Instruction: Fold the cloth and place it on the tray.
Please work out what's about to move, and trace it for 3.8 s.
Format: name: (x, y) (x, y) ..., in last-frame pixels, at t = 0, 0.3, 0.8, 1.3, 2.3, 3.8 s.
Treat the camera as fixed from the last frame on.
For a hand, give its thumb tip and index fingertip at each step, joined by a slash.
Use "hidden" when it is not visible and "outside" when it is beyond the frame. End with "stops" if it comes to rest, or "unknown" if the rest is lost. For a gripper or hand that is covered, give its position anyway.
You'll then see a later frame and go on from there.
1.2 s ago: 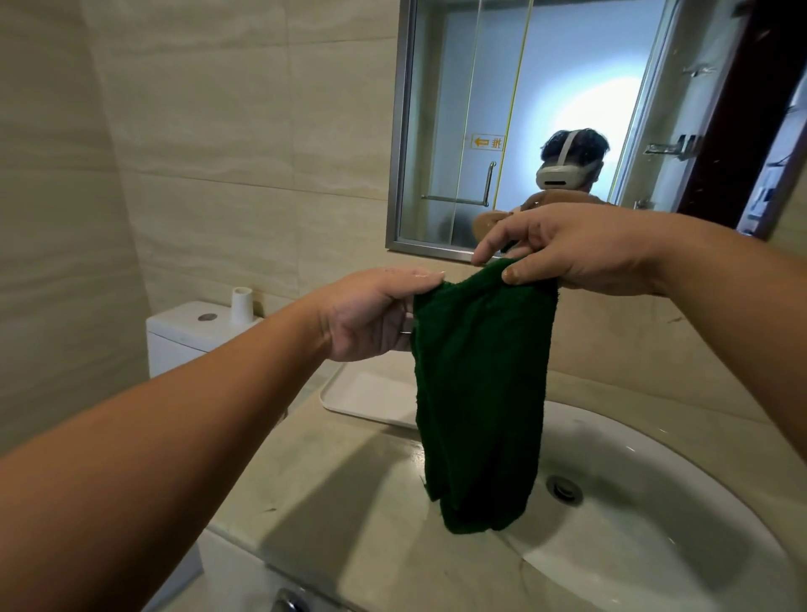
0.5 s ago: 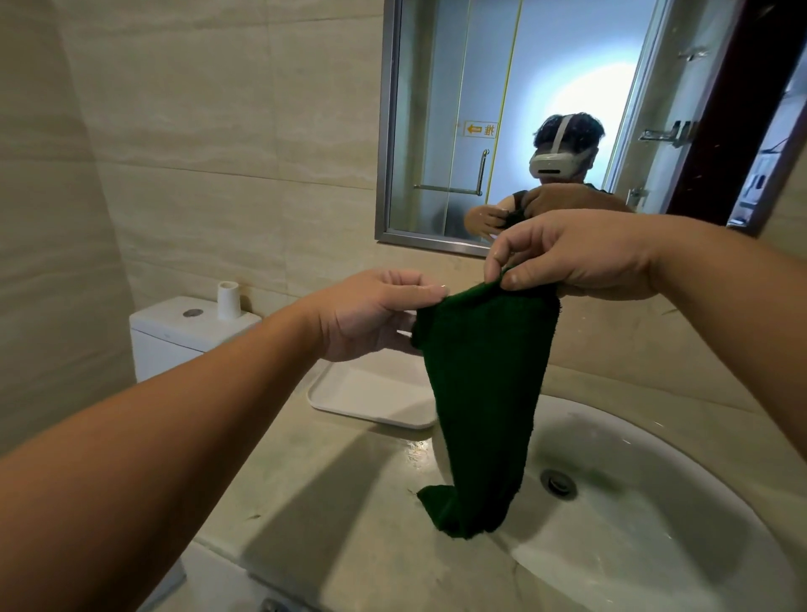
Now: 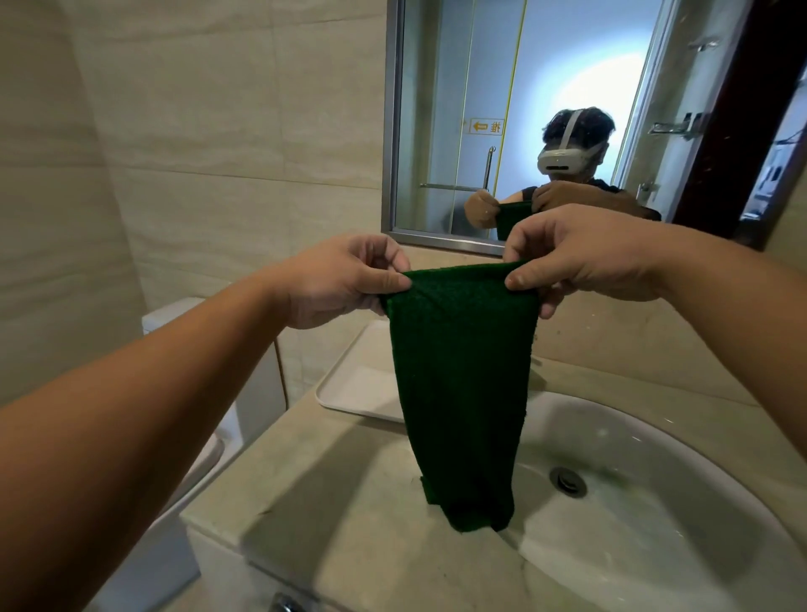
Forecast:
dark green cloth: (462, 385) (444, 365) (429, 435) (420, 513) (430, 502) (392, 378)
left hand: (402, 284)/(405, 277) (391, 237)/(395, 229) (374, 398)/(399, 392) (380, 442)/(381, 448) (409, 449)/(401, 442) (358, 354)/(363, 346)
right hand: (510, 283)/(508, 274) (500, 233)/(488, 215) (515, 403)/(498, 393) (493, 473)/(484, 468) (471, 455)/(463, 453) (436, 374)/(437, 371)

